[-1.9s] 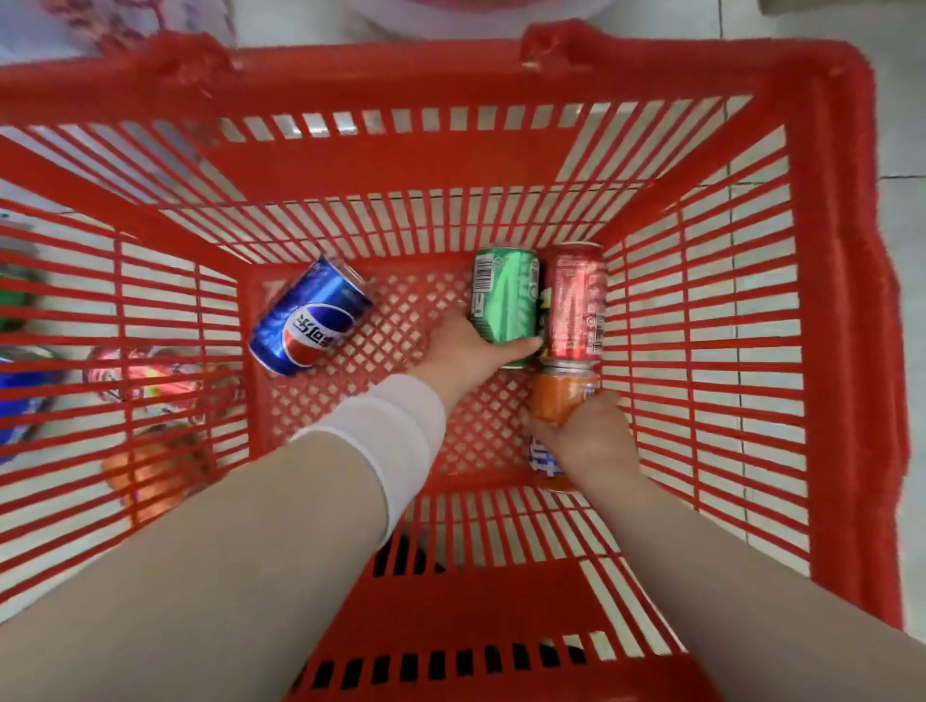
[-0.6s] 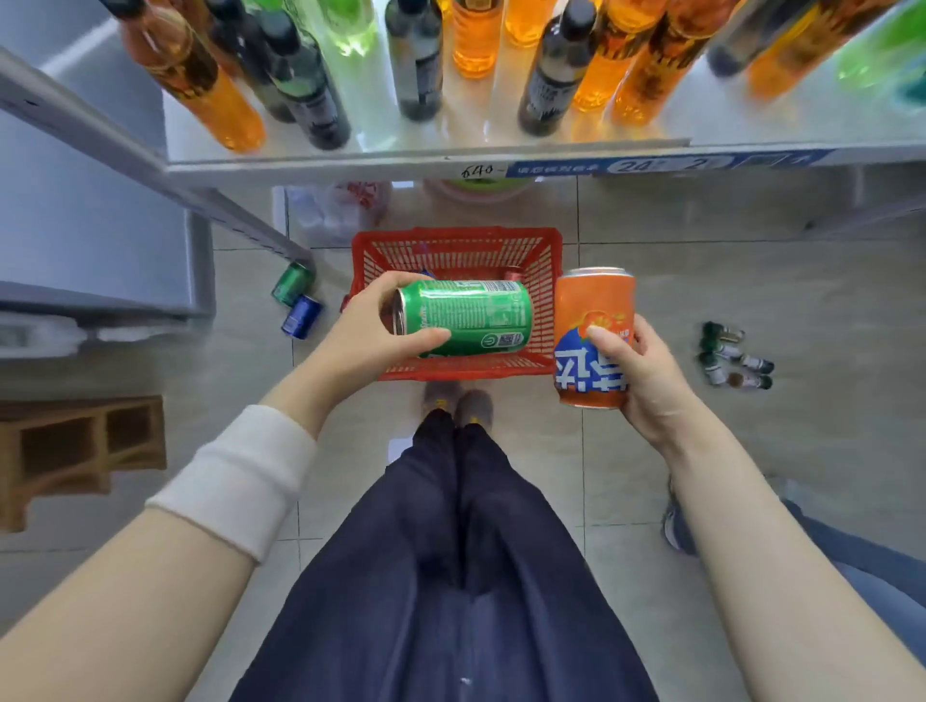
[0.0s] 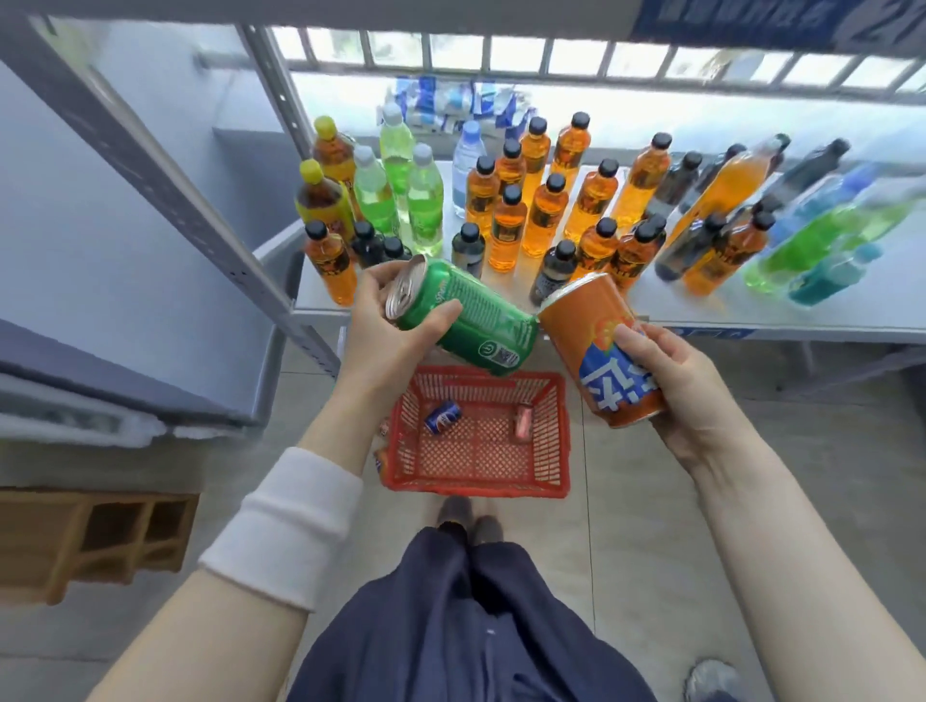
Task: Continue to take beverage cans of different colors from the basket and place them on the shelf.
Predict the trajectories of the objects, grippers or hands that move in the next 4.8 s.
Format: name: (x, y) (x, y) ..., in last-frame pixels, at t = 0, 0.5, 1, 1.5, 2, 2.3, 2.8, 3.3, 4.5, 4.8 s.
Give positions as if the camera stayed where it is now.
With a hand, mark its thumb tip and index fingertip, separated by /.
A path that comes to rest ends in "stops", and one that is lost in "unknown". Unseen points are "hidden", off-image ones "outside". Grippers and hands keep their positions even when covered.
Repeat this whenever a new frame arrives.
green Sprite can: (463, 316) (346, 25) outside outside outside outside outside outside outside outside
orange Fanta can: (602, 350) (607, 149) outside outside outside outside outside outside outside outside
left hand: (462, 304)/(420, 264) outside outside outside outside outside outside outside outside outside
right hand: (609, 340)/(605, 325) (611, 79)/(608, 113) outside outside outside outside outside outside outside outside

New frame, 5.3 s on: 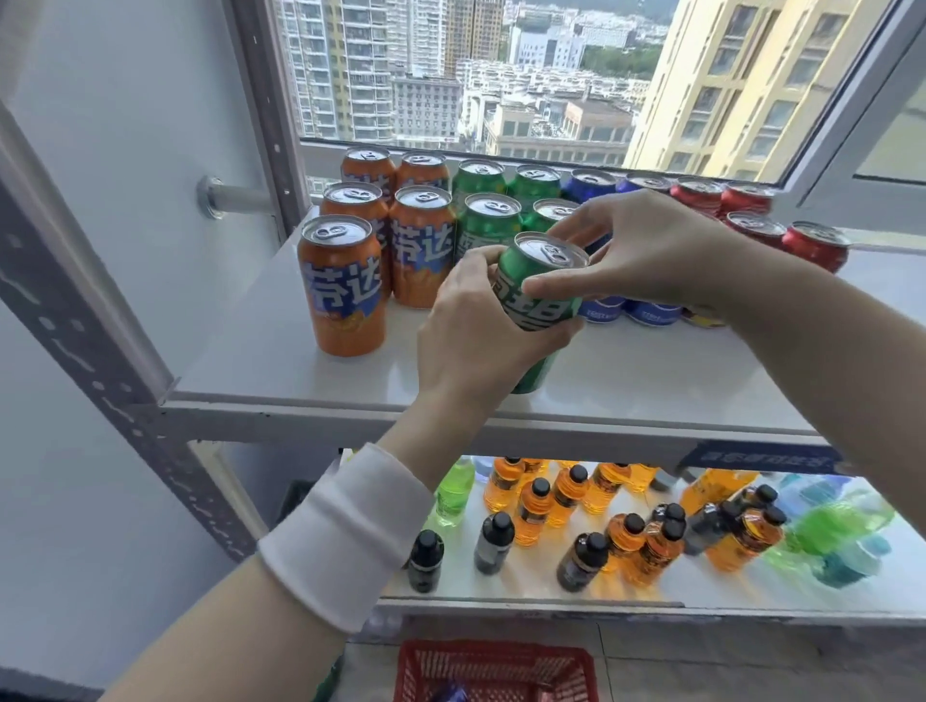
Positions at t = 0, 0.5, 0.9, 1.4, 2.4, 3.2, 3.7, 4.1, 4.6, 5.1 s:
green Sprite can: (537, 307) (574, 310) (564, 299) stops
left hand: (584, 315)/(510, 251) (544, 323)/(495, 264) (531, 343)/(501, 283) (550, 346)/(525, 301) (531, 384)/(503, 330) outside/(526, 664) outside outside outside outside
right hand: (516, 281)/(533, 240) (568, 305)/(564, 247) (560, 288)/(550, 228) (569, 333)/(591, 292) (592, 380)/(630, 331) outside outside outside outside outside

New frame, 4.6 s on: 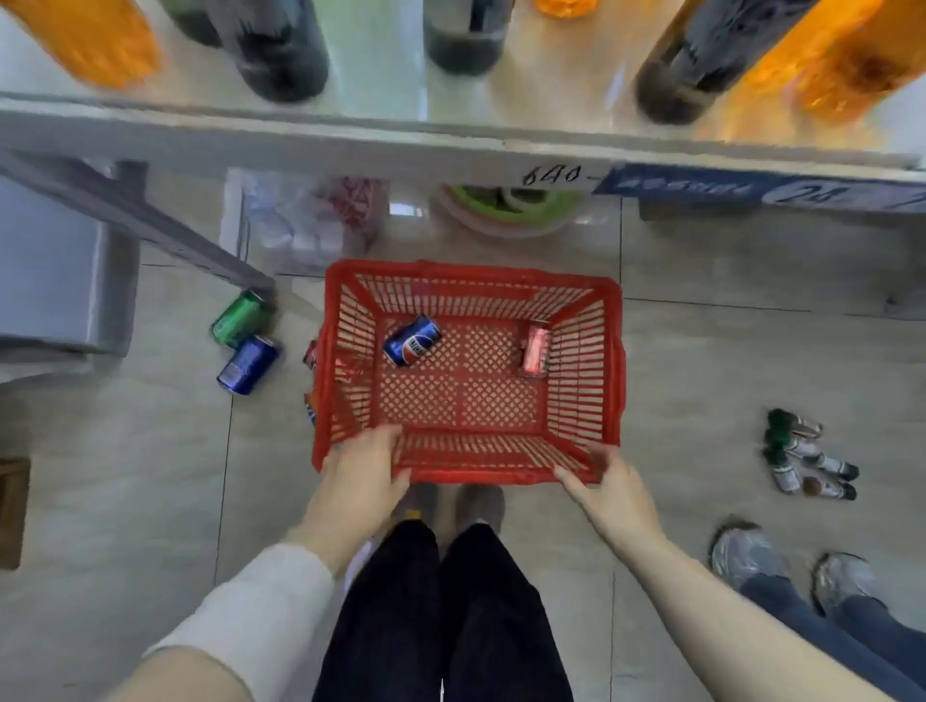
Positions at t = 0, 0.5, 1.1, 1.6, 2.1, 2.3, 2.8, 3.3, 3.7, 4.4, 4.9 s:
blue Pepsi can: (412, 340) (415, 336) (420, 345) (467, 428) hidden hidden hidden hidden hidden hidden hidden
red Coca-Cola can: (535, 349) (534, 338) (515, 356) (621, 405) hidden hidden hidden hidden hidden hidden hidden
left hand: (411, 462)/(405, 422) (412, 371)/(385, 338) (426, 368)/(397, 344) (460, 491)/(437, 408) unknown
right hand: (552, 464)/(581, 440) (516, 347)/(553, 349) (504, 354)/(520, 354) (653, 420)/(585, 401) unknown

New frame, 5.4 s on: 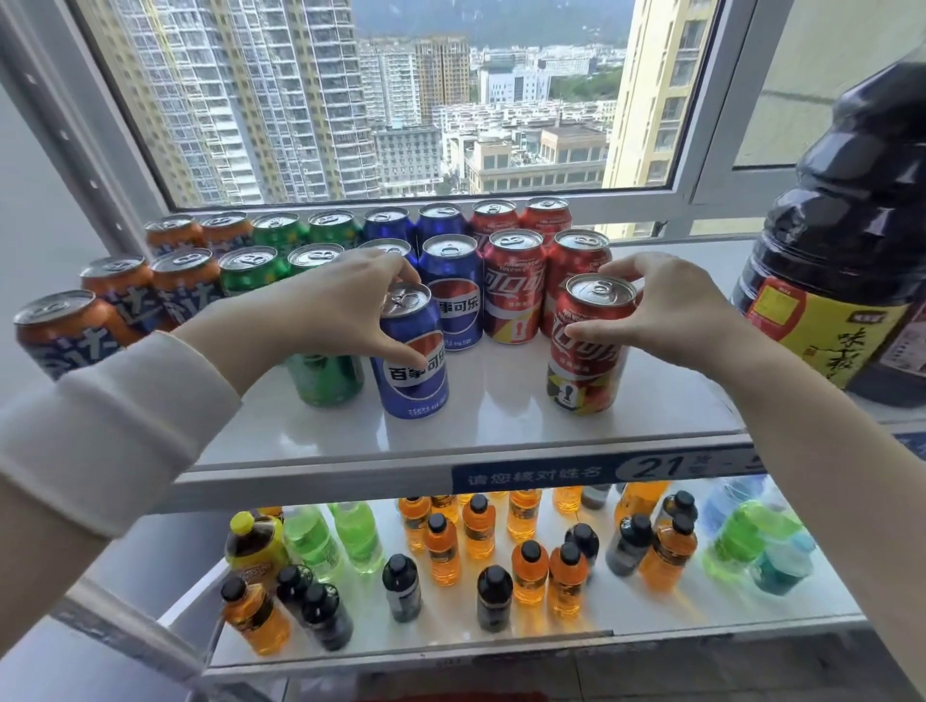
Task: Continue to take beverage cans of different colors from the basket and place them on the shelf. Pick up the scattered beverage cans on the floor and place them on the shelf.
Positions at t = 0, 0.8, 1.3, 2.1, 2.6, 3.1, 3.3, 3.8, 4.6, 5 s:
blue Pepsi can: (409, 352) (393, 337) stops
red Coca-Cola can: (589, 343) (588, 322) stops
left hand: (431, 361)/(425, 284) (395, 347)/(417, 267) (396, 349)/(416, 265) (231, 418)/(230, 309) outside outside outside outside outside outside
right hand: (567, 325)/(596, 262) (577, 307)/(598, 257) (578, 308)/(595, 250) (354, 393)/(395, 289) outside/(88, 682) outside outside outside outside outside

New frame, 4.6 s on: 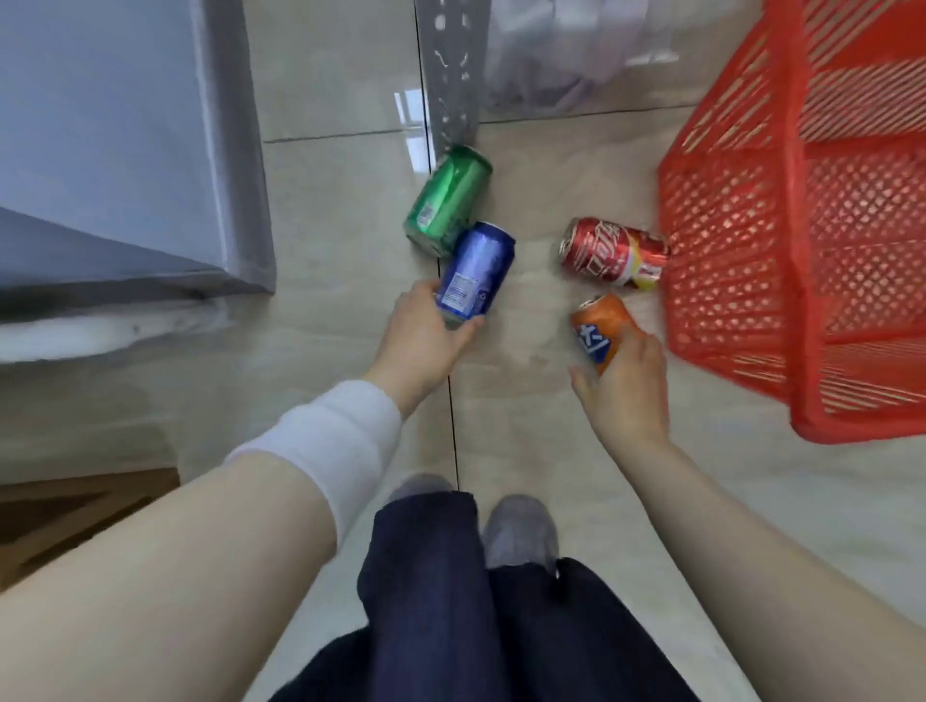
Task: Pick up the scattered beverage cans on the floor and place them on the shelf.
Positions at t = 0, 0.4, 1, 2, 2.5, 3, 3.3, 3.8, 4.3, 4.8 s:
blue Pepsi can: (476, 271) (481, 265) (590, 411) hidden hidden hidden hidden hidden hidden hidden
orange Fanta can: (603, 331) (606, 326) (821, 563) hidden hidden hidden hidden hidden hidden hidden
left hand: (480, 321)/(443, 289) (499, 307)/(444, 258) (587, 493)/(518, 372) unknown
right hand: (572, 370)/(617, 329) (583, 355)/(637, 299) (698, 529)/(735, 424) unknown

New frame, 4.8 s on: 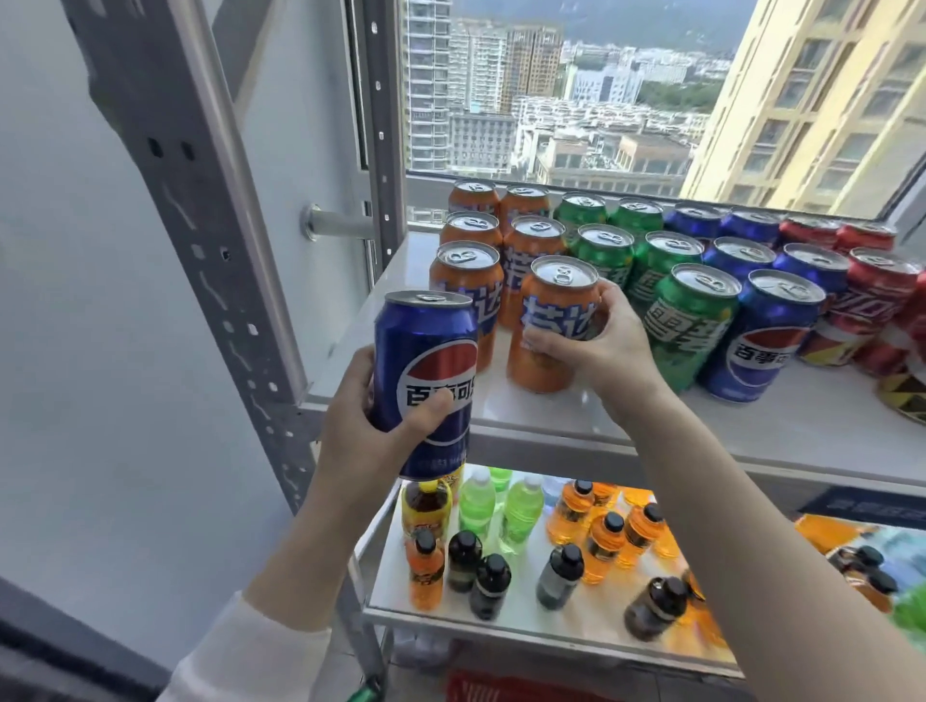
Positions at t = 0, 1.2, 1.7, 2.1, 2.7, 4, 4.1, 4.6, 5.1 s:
blue Pepsi can: (425, 384) (425, 389) (575, 396) (848, 428) (914, 398) (824, 344) stops
orange Fanta can: (553, 324) (538, 310) stops
left hand: (451, 403)/(425, 347) (451, 411)/(428, 356) (626, 434)/(586, 365) outside/(870, 396) outside/(899, 378) (808, 388)/(834, 386) (806, 386)/(826, 384) (801, 381)/(826, 383) (832, 407)/(823, 374)
right hand: (516, 335)/(565, 280) (507, 321)/(564, 271) (665, 319)/(647, 270) outside/(909, 318) outside (832, 314)/(857, 277) (825, 316)/(854, 275) (826, 319)/(855, 276) (875, 379)/outside

